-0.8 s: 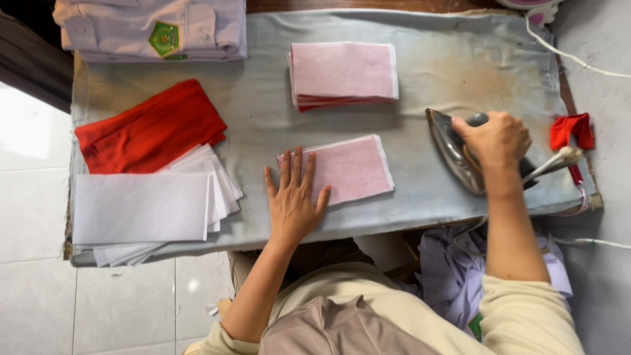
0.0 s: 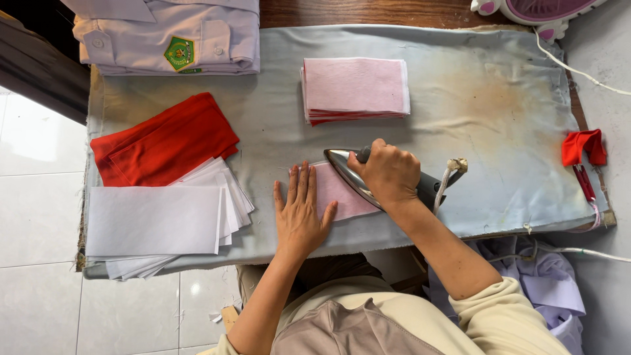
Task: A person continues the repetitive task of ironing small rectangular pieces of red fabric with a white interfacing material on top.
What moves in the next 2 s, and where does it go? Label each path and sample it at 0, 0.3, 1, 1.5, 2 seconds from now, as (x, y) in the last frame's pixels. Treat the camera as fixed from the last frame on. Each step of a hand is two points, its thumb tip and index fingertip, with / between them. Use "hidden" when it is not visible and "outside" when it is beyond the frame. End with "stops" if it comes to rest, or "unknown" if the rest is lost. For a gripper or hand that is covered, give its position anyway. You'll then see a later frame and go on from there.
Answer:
metal clothes iron with dark handle: (380, 180) (381, 180) (379, 179) (383, 180) (456, 198)
left hand: (337, 202)/(312, 170) (337, 203)/(312, 171) (337, 202)/(311, 171) (332, 203)/(306, 171) (313, 207)/(297, 180)
right hand: (351, 157)/(379, 161) (351, 158)/(380, 161) (351, 158)/(378, 159) (352, 160)/(382, 161) (430, 162)/(461, 172)

